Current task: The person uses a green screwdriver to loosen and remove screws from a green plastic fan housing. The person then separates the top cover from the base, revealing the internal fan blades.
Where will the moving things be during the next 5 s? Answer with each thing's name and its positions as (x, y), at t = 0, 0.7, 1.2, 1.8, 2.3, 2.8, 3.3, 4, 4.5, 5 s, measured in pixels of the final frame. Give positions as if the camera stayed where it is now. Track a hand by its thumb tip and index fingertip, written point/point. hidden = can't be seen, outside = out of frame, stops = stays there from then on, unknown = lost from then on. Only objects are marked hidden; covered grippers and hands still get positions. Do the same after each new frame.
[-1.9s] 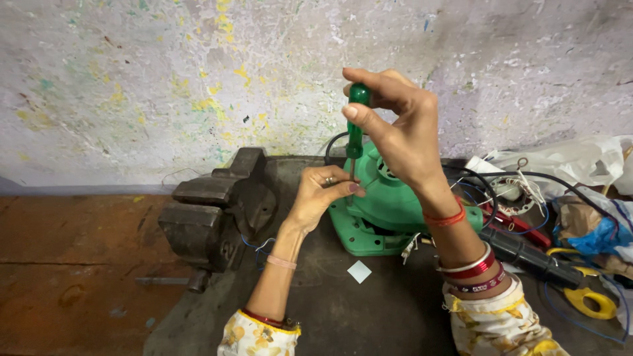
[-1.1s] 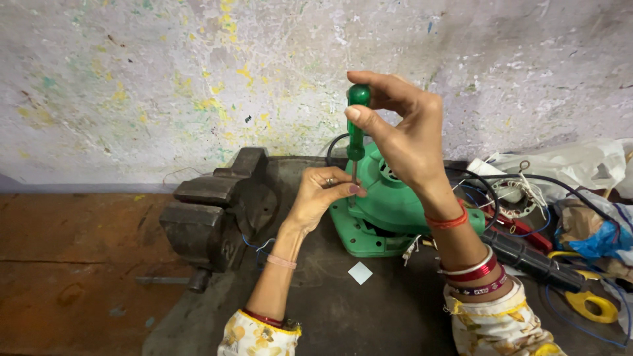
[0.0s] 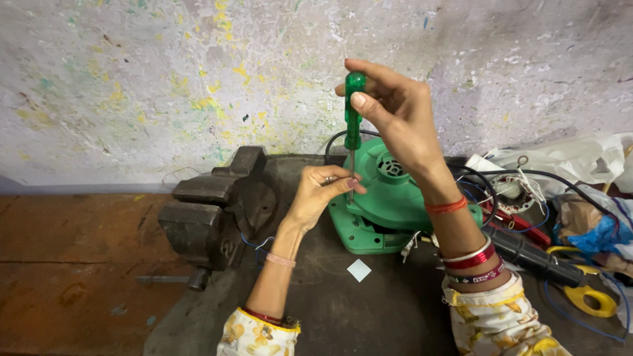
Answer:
green-handled screwdriver: (353, 133) (351, 135) (357, 135) (355, 136) (362, 127) (386, 108) (385, 108) (385, 109) (400, 100) (415, 90)
small metal screw: (350, 202) (350, 202) (350, 202) (350, 202) (350, 202) (353, 209) (332, 177) hidden hidden hidden
left hand: (355, 182)/(359, 180) (357, 183)/(358, 184) (354, 183)/(360, 179) (358, 186)/(354, 177) (340, 176)/(339, 175) (354, 212)/(348, 199) (325, 178)/(329, 175) (315, 180)/(313, 181) (337, 168)/(339, 173) (351, 177)/(348, 165)
right hand: (351, 98)/(350, 61) (348, 104)/(346, 66) (350, 111)/(351, 66) (340, 115)/(347, 75) (363, 99)/(362, 61) (391, 78)/(400, 39) (388, 78)/(398, 37) (388, 80)/(399, 40) (403, 72)/(416, 33) (418, 63)/(434, 32)

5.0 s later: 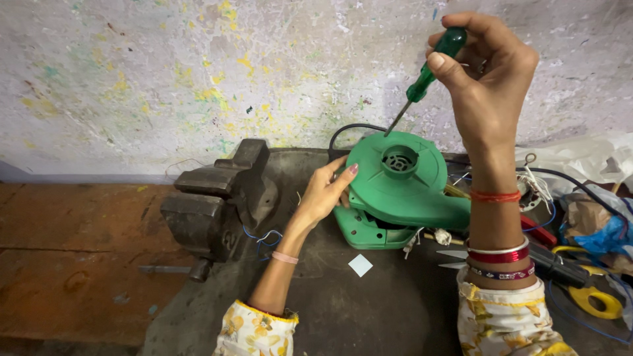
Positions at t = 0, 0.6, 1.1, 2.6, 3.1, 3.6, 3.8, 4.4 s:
green-handled screwdriver: (424, 81) (422, 83) (412, 85) (376, 106) (371, 104) (368, 108) stops
left hand: (356, 170)/(353, 158) (358, 177)/(361, 167) (361, 179)/(360, 180) (369, 185)/(376, 173) (331, 162)/(343, 159) (339, 169)/(348, 159) stops
right hand: (428, 53)/(446, 20) (427, 59)/(444, 26) (418, 61)/(438, 32) (378, 79)/(388, 46) (372, 76)/(383, 44) (369, 81)/(379, 50) (366, 82)/(378, 51) (368, 81)/(369, 45)

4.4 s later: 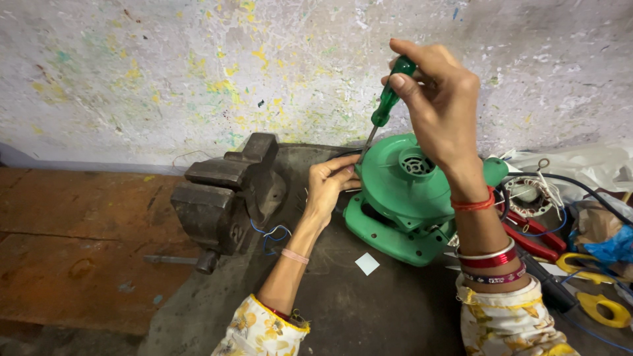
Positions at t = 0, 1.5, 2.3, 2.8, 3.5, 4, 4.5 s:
green-handled screwdriver: (385, 108) (376, 107) (378, 126) (397, 105) (372, 109) (375, 110) (377, 115)
left hand: (352, 167)/(360, 158) (360, 169)/(363, 156) (381, 185)/(377, 157) (353, 155)/(354, 153) (358, 145)/(362, 135) (360, 142)/(364, 132) (364, 142)/(368, 133)
right hand: (389, 79)/(393, 43) (370, 74)/(373, 50) (391, 52)/(398, 91) (429, 50)/(401, 55) (376, 74)/(377, 30) (376, 77)/(376, 47) (396, 66)/(376, 69)

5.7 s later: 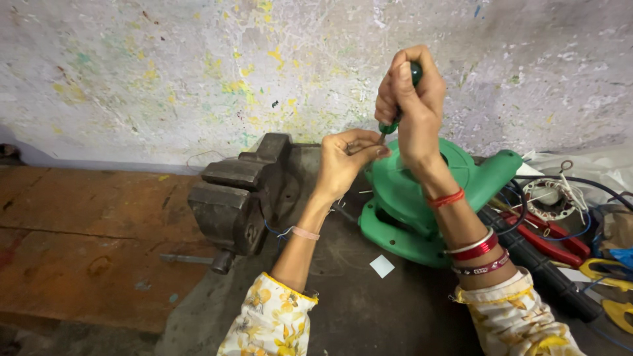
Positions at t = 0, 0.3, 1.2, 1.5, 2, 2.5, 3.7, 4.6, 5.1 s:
green-handled screwdriver: (391, 120) (389, 114) (378, 118) (378, 116) (376, 118) (379, 111) stops
right hand: (403, 64)/(395, 74) (389, 66)/(381, 70) (375, 96)/(374, 52) (363, 93)/(378, 52) (373, 94)/(386, 44) (369, 88)/(380, 48) (375, 89)/(385, 53) (374, 92)/(385, 49) (369, 94)/(384, 52)

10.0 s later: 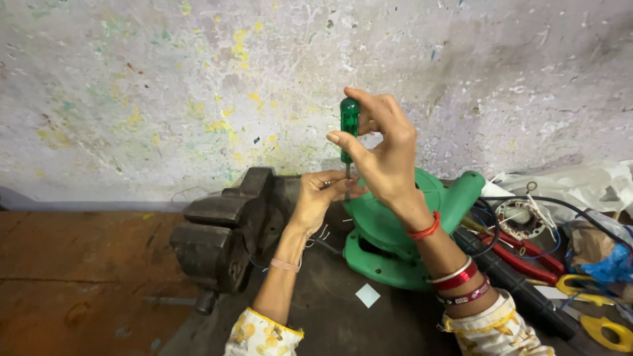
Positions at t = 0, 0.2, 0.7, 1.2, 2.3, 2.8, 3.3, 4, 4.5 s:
right hand: (335, 135)/(349, 91) (342, 133)/(351, 86) (336, 130)/(352, 86) (348, 128)/(355, 80) (335, 132)/(349, 89) (351, 127)/(349, 88) (338, 131)/(354, 89) (336, 130)/(350, 86) (352, 122)/(356, 83)

